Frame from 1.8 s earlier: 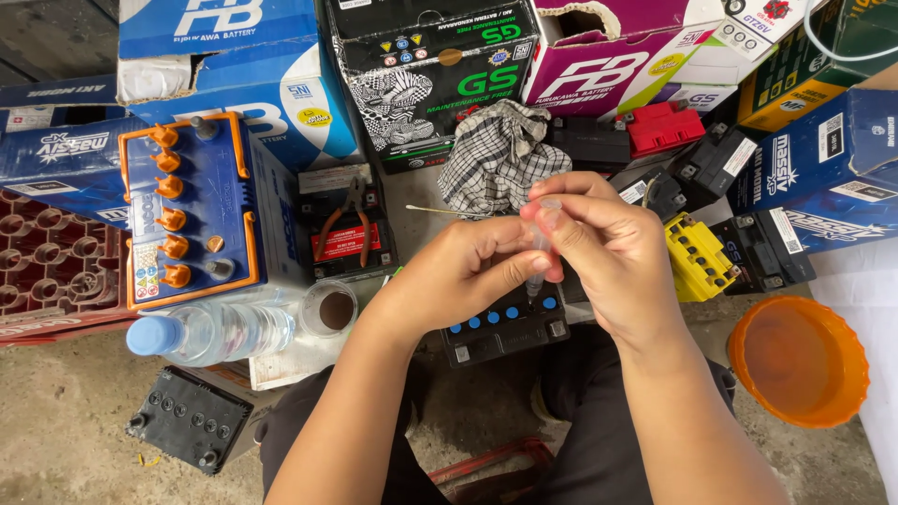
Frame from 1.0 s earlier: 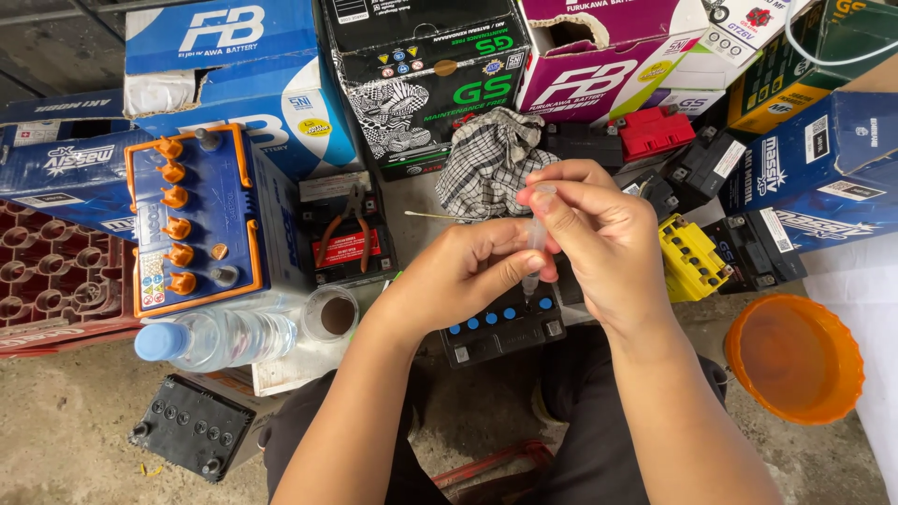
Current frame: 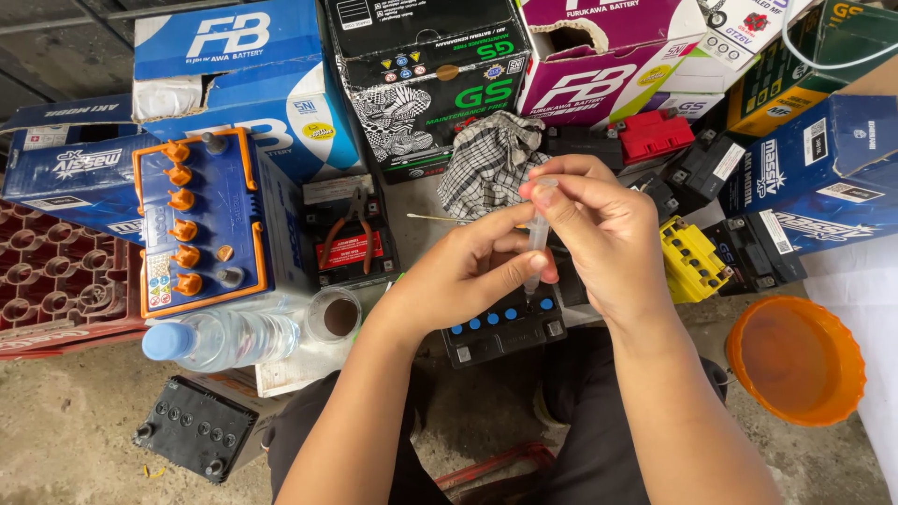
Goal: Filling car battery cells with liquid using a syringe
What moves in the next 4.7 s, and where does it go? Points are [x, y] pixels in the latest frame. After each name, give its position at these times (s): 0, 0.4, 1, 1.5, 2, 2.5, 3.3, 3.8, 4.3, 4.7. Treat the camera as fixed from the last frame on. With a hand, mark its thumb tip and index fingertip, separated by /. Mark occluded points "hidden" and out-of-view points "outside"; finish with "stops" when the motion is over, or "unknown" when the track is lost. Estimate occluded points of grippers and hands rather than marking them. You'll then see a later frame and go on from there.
left hand: [534, 268]/[556, 208] [522, 222]/[552, 221] [524, 220]/[550, 216] [524, 219]/[545, 225] [525, 224]/[548, 226] [526, 225]/[545, 231] [528, 224]/[551, 229] [527, 226]/[552, 229] [531, 225]/[560, 227] [529, 228]/[552, 229]
right hand: [542, 198]/[530, 187] [534, 201]/[526, 189] [531, 196]/[520, 187] [533, 188]/[520, 178] [533, 183]/[521, 172] [533, 176]/[522, 169] [538, 166]/[525, 157] [538, 168]/[525, 159] [547, 160]/[536, 149] [543, 160]/[530, 150]

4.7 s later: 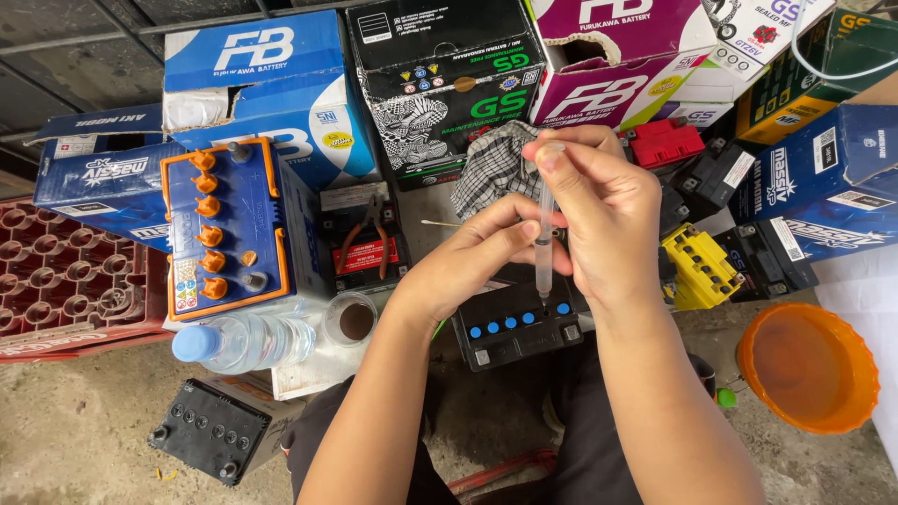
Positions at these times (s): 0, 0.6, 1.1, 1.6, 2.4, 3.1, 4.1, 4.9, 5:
clear plastic syringe: [544, 227] [543, 227] [535, 224] [516, 217] [528, 237] [458, 229] outside [894, 440] [892, 438]
left hand: [532, 228]/[554, 229] [532, 228]/[553, 224] [526, 229]/[545, 227] [508, 224]/[527, 221] [520, 251]/[541, 245] [481, 247]/[501, 232] [878, 443]/outside outside outside
right hand: [545, 160]/[532, 150] [543, 163]/[531, 152] [572, 171]/[534, 156] [609, 200]/[569, 188] [606, 204]/[574, 191] [617, 214]/[598, 194] outside [874, 443]/outside [869, 442]/outside

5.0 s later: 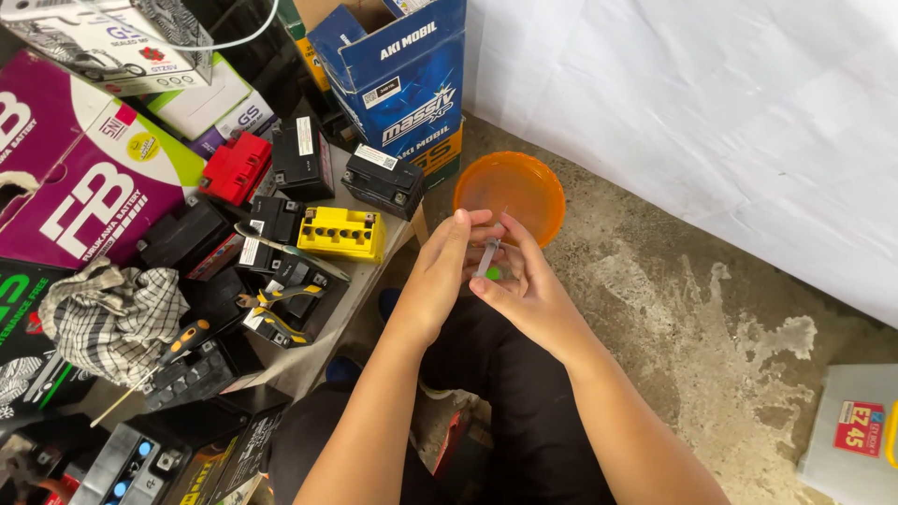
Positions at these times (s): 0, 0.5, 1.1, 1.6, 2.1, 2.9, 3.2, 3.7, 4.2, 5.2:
clear plastic syringe: [487, 260] [498, 248] [503, 242] [519, 242] [514, 251] [517, 264] [518, 267] [519, 261] [526, 259] [513, 266]
left hand: [456, 212]/[488, 212] [485, 202]/[501, 209] [455, 176]/[464, 187] [457, 170]/[474, 181] [459, 171]/[476, 182] [456, 172]/[473, 173] [457, 171]/[473, 172] stops
right hand: [466, 284]/[498, 216] [481, 267]/[504, 220] [485, 249]/[493, 226] [509, 247]/[508, 227] [507, 260]/[504, 235] [515, 293]/[507, 261] [517, 295]/[510, 265] [521, 282]/[510, 256] [512, 278]/[512, 253] [510, 274]/[502, 262]

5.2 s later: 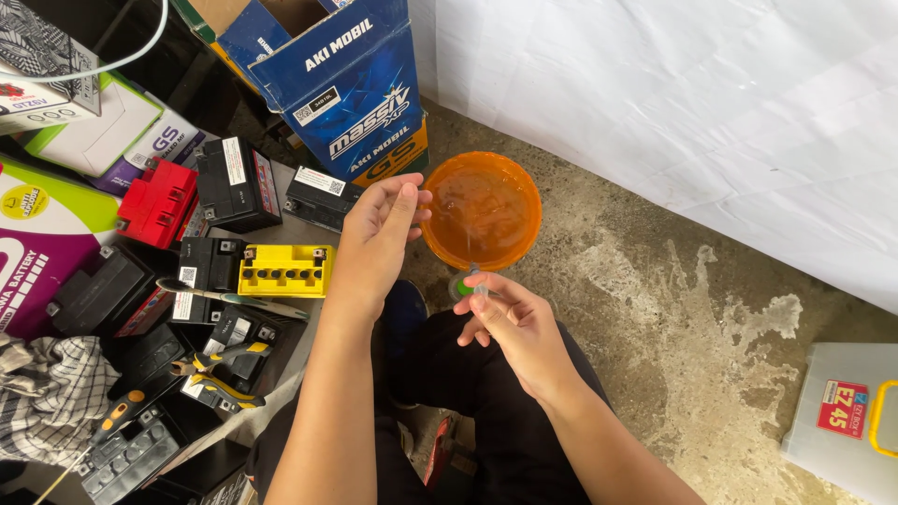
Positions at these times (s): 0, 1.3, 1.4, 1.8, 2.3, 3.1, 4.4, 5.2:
clear plastic syringe: [478, 286] [483, 274] [483, 274] [484, 270] [478, 274] outside outside outside
left hand: [410, 187]/[419, 181] [408, 187]/[417, 181] [408, 188]/[417, 183] [409, 192]/[420, 182] [453, 296]/[484, 244] outside outside outside
right hand: [475, 298]/[466, 282] [475, 288]/[468, 277] [475, 288]/[468, 277] [483, 277]/[475, 263] [494, 280]/[480, 259] [51, 501]/[24, 471] outside outside

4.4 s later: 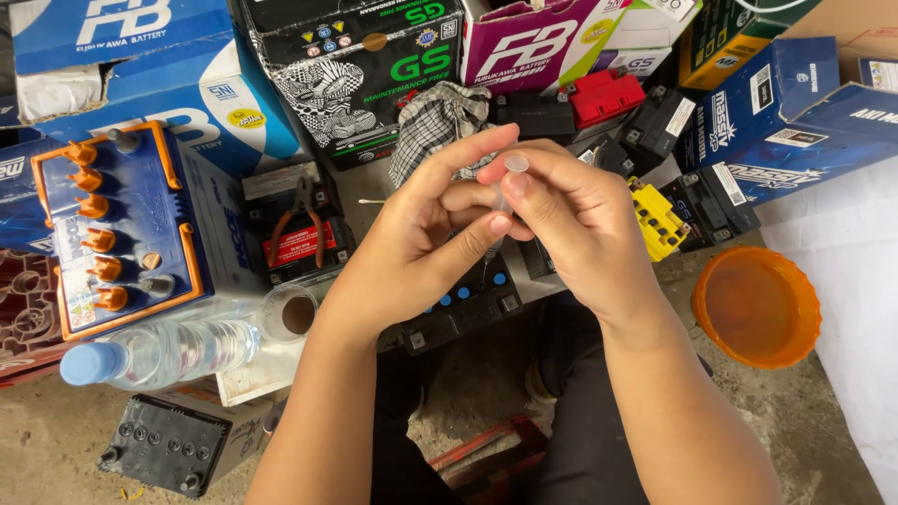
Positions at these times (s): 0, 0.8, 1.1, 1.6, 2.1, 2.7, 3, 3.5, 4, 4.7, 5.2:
clear plastic syringe: [505, 205] [504, 204] [501, 207] [491, 227] [488, 235] [488, 235] [489, 235] [486, 234] [530, 219] [505, 303] [550, 268]
left hand: [508, 229]/[512, 134] [505, 232]/[513, 141] [503, 235]/[512, 144] [491, 248]/[504, 156] [487, 253]/[498, 156] [489, 250]/[508, 191] [488, 248]/[507, 207] [483, 253]/[501, 228] [465, 246]/[493, 185] [445, 201]/[460, 149] [456, 214]/[474, 163]
right hand: [516, 182]/[489, 181] [514, 191]/[494, 178] [510, 195]/[490, 178] [491, 212]/[473, 204] [488, 214]/[470, 213] [486, 213]/[469, 203] [489, 206]/[474, 197] [482, 210]/[470, 203] [546, 204]/[533, 189] [518, 310]/[510, 291] [562, 255]/[556, 246]

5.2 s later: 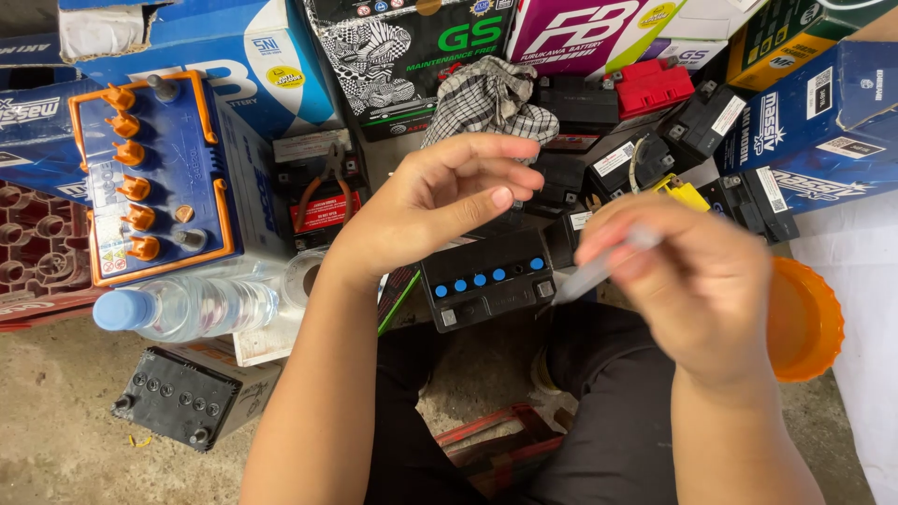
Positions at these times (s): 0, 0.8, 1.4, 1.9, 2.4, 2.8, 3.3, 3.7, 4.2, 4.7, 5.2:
clear plastic syringe: [600, 267] [563, 220] [553, 226] [554, 231] [549, 230] [547, 220] [545, 217] [542, 224] [536, 216] [535, 209] [536, 203]
left hand: [505, 202]/[528, 151] [516, 209]/[536, 178] [526, 239]/[549, 206] [528, 254]/[516, 220] [527, 251]/[505, 209] [525, 240]/[517, 192] [524, 239]/[509, 190] [523, 244]/[508, 194] [529, 239]/[548, 172] [533, 236]/[549, 223] [535, 232]/[548, 225]
right hand: [615, 255]/[608, 245] [577, 206]/[576, 189] [554, 214]/[552, 203] [552, 224]/[550, 204] [554, 218]/[548, 202] [551, 199]/[539, 190] [548, 196]/[535, 184] [540, 205]/[531, 192] [540, 192]/[524, 172] [539, 176]/[520, 170] [542, 167]/[525, 163]

